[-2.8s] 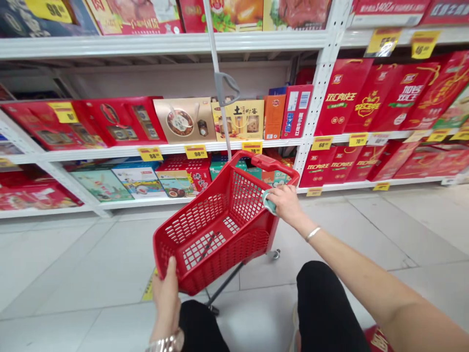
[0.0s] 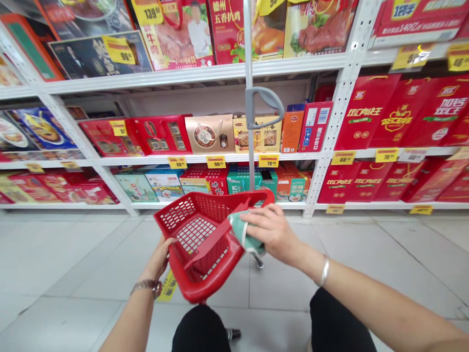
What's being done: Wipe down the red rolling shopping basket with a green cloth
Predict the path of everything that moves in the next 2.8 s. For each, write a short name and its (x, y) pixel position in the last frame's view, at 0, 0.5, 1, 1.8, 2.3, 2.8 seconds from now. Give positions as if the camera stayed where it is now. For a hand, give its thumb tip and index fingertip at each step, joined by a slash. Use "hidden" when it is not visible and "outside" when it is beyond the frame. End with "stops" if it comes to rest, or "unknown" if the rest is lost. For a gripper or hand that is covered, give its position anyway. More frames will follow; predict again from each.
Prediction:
red rolling shopping basket: (213, 240) (208, 237) (205, 239) (209, 230) (215, 229) (205, 236)
green cloth: (247, 231) (217, 256) (267, 223) (259, 245) (276, 241) (216, 296)
left hand: (180, 239)/(178, 230) (170, 269)/(167, 255) (151, 270)/(152, 253) (141, 251)/(148, 238) (127, 247)/(128, 246) (168, 242)/(136, 250)
right hand: (252, 228)/(242, 228) (220, 256)/(211, 256) (272, 215)/(257, 216) (265, 237)/(250, 240) (282, 236)/(266, 234) (219, 296)/(211, 297)

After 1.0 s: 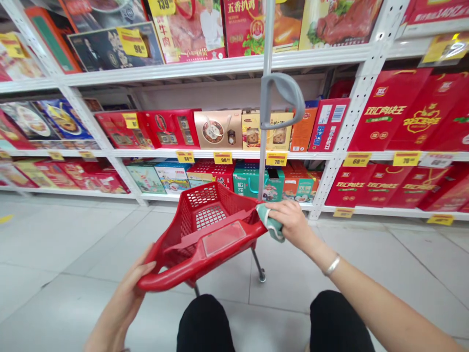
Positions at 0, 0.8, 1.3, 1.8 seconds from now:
red rolling shopping basket: (209, 233) (213, 225) (219, 225) (209, 230)
green cloth: (271, 222) (262, 244) (281, 242) (217, 292)
left hand: (156, 259)/(158, 243) (147, 241)/(155, 229) (134, 235)/(136, 235) (173, 234)/(143, 239)
right hand: (277, 215)/(262, 214) (269, 237)/(254, 238) (287, 237)/(271, 233) (220, 292)/(212, 293)

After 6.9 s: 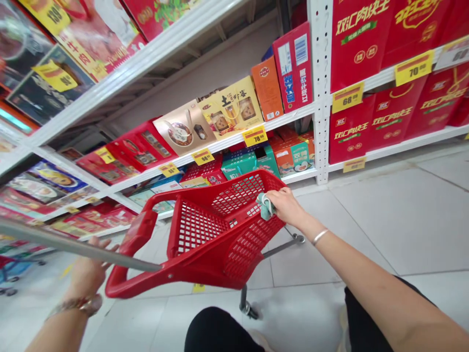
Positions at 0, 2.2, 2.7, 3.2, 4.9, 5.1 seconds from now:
red rolling shopping basket: (211, 233) hidden hidden (218, 239) hidden hidden
green cloth: (265, 205) (259, 232) (249, 259) (257, 223) (262, 212) (250, 236)
right hand: (274, 205)/(263, 202) (264, 233)/(258, 236) (250, 262)/(251, 264) (260, 225)/(253, 226) (258, 214)/(257, 215) (245, 238)/(246, 239)

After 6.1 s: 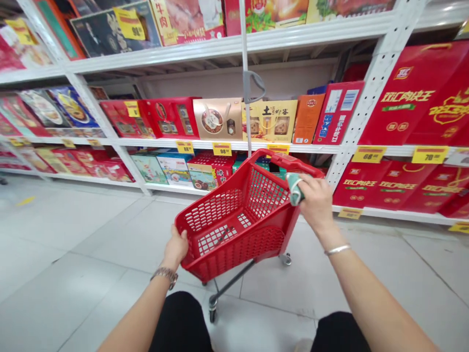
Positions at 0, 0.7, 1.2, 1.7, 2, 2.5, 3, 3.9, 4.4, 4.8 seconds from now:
red rolling shopping basket: (238, 220) (244, 218) (239, 218) (234, 219) (221, 223) (204, 217) (198, 222) (186, 232) (186, 227) (186, 233)
green cloth: (295, 188) (220, 246) (275, 212) (284, 207) (291, 204) (216, 237) (200, 246) (254, 190) (151, 278) (248, 209)
left hand: (184, 230)/(174, 227) (186, 231)/(177, 225) (181, 228)/(173, 219) (171, 219)/(166, 216) (155, 230)/(138, 240) (210, 216)/(185, 228) unknown
right hand: (301, 187)/(292, 184) (224, 250)/(217, 246) (284, 211)/(270, 210) unknown

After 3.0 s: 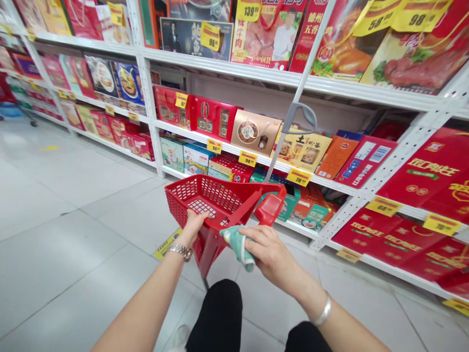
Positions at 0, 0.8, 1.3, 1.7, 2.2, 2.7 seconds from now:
red rolling shopping basket: (220, 220) (210, 226) (211, 222) (209, 227) (210, 223) (204, 216)
green cloth: (239, 245) (287, 210) (202, 260) (278, 225) (268, 229) (224, 254)
right hand: (250, 248)/(232, 243) (291, 217)/(282, 207) (213, 266)/(198, 261) (284, 230)/(269, 222) (277, 234)/(262, 230) (235, 263)/(223, 260)

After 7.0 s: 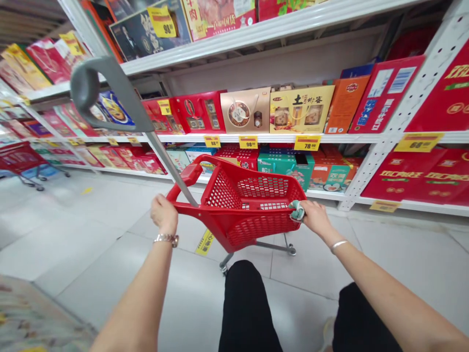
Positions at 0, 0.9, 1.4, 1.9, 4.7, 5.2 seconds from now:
red rolling shopping basket: (244, 207) (252, 204) hidden hidden hidden (274, 201)
green cloth: (297, 211) (225, 210) (273, 216) (331, 213) (288, 256) (254, 252)
right hand: (302, 212)/(295, 209) (237, 212)/(227, 207) (284, 221)/(273, 214) (343, 221)/(329, 211) (303, 261)/(286, 253) (262, 255)/(254, 250)

